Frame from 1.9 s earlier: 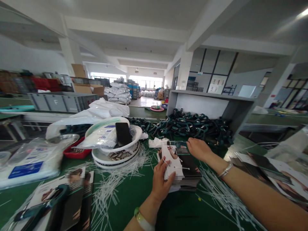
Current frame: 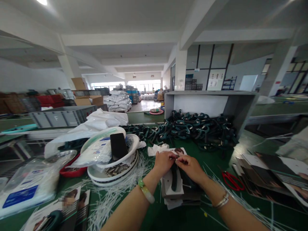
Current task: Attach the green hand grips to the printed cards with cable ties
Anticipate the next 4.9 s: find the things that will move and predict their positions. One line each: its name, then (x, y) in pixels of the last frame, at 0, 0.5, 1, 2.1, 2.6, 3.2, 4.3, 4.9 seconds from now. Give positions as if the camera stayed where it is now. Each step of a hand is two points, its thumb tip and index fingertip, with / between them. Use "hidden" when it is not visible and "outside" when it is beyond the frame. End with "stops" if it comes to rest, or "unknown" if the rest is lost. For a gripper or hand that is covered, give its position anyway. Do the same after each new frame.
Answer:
left hand: (175, 158)/(178, 158) (175, 158)/(178, 159) (175, 159)/(178, 159) (176, 160)/(180, 161) (176, 159)/(178, 160) (175, 166)/(174, 160) (171, 160)/(170, 159) (164, 176)/(165, 172)
right hand: (176, 160)/(176, 164) (177, 162)/(177, 167) (178, 162)/(178, 167) (177, 161)/(178, 167) (176, 161)/(175, 161) (175, 159)/(174, 161) (184, 186)/(183, 184) (171, 176)/(170, 176)

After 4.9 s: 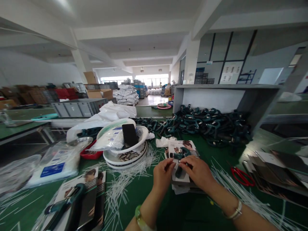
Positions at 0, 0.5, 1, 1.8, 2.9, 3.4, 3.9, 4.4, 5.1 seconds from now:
green hand grip: (182, 157) (182, 157) (182, 157) (182, 157) (181, 154) (181, 153) (183, 154) (188, 155) (186, 157)
printed card: (184, 160) (184, 160) (184, 160) (184, 160) (183, 157) (183, 157) (185, 157) (189, 157) (191, 162)
white cable tie: (176, 162) (178, 162) (178, 162) (178, 162) (178, 162) (179, 160) (180, 158) (184, 164) hidden
left hand: (173, 164)/(175, 160) (173, 163)/(177, 161) (174, 163)/(177, 161) (174, 164)/(178, 162) (179, 163)/(181, 164) (178, 163)/(181, 163) (176, 167)/(177, 160) (180, 162)/(177, 161) (179, 161)/(177, 159)
right hand: (180, 164)/(179, 164) (181, 162)/(180, 163) (182, 162)/(180, 164) (182, 162)/(181, 163) (182, 160)/(180, 163) (181, 160)/(178, 161) (184, 155)/(181, 156) (188, 169)/(185, 173) (241, 174)/(236, 169)

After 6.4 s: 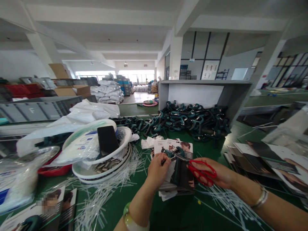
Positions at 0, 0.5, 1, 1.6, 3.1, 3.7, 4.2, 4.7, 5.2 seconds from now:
green hand grip: (176, 157) (178, 159) (177, 160) (175, 161) (175, 161) (109, 208) (67, 217) (22, 227) (22, 227)
printed card: (175, 164) (176, 165) (175, 166) (174, 166) (174, 166) (114, 213) (75, 216) (28, 219) (28, 219)
red scissors: (196, 169) (194, 171) (200, 177) (186, 170) (219, 158) (227, 170) stops
white cable tie: hidden hidden hidden hidden hidden hidden (209, 154) (198, 160) (190, 160)
left hand: (169, 159)/(169, 163) (170, 161)/(171, 165) (165, 155)/(166, 154) (166, 164)/(165, 164) (143, 152)/(142, 150) (81, 230)/(78, 217) unknown
right hand: (190, 164)/(193, 171) (189, 161)/(189, 170) (193, 176)/(191, 177) (184, 182)/(182, 174) (217, 158)/(214, 154) unknown

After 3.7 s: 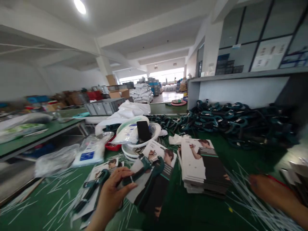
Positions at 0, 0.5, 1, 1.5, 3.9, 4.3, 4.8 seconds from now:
green hand grip: (149, 173) (120, 173) (101, 173) stops
printed card: (151, 179) (123, 173) (103, 169) stops
printed card: (202, 160) (202, 160) (201, 160) (198, 157) (190, 161) (178, 158) (175, 158)
white cable tie: hidden (249, 162) (230, 163) (219, 159) hidden (183, 156) (182, 157)

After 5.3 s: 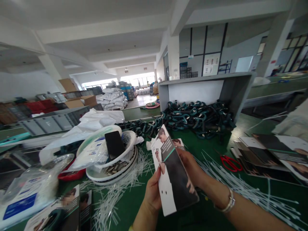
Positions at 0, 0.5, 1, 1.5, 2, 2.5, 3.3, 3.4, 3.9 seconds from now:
printed card: (172, 171) (178, 168) (177, 161) (175, 160) (173, 158) (174, 162) (172, 160) (171, 159) (171, 162)
white cable tie: hidden hidden hidden hidden (214, 164) (182, 164) (196, 163) (196, 161) (177, 178)
left hand: (162, 167)/(168, 169) (169, 167)/(170, 163) (169, 155)/(168, 154) unknown
right hand: (166, 160)/(161, 157) (183, 166)/(175, 158) (192, 147)/(189, 146) (214, 165)/(214, 171) (208, 148)/(210, 153) (185, 142)/(188, 142) (174, 169)/(173, 170) (173, 168)/(172, 169) (175, 175)/(172, 173)

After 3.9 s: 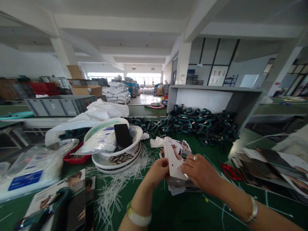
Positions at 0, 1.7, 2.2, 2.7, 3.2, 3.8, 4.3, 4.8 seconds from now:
printed card: (180, 160) (193, 147) (189, 151) (179, 155) (181, 161) (185, 161) stops
green hand grip: hidden hidden hidden hidden hidden (206, 132) (183, 143) (174, 142)
white cable tie: (186, 175) (195, 150) (184, 143) (168, 161) (188, 165) stops
left hand: (177, 167)/(174, 165) (198, 145)/(197, 152) (188, 145)/(182, 148) (170, 152)/(171, 160) (175, 167)/(170, 155) (176, 164)/(172, 151) (177, 166)/(170, 149) (170, 142)/(176, 147)
right hand: (184, 173)/(180, 170) (204, 156)/(199, 152) (196, 164)/(192, 156) (182, 172)/(179, 164) (210, 147)/(209, 144) (204, 129)/(203, 128) (178, 127)/(179, 130) (183, 120)/(180, 122)

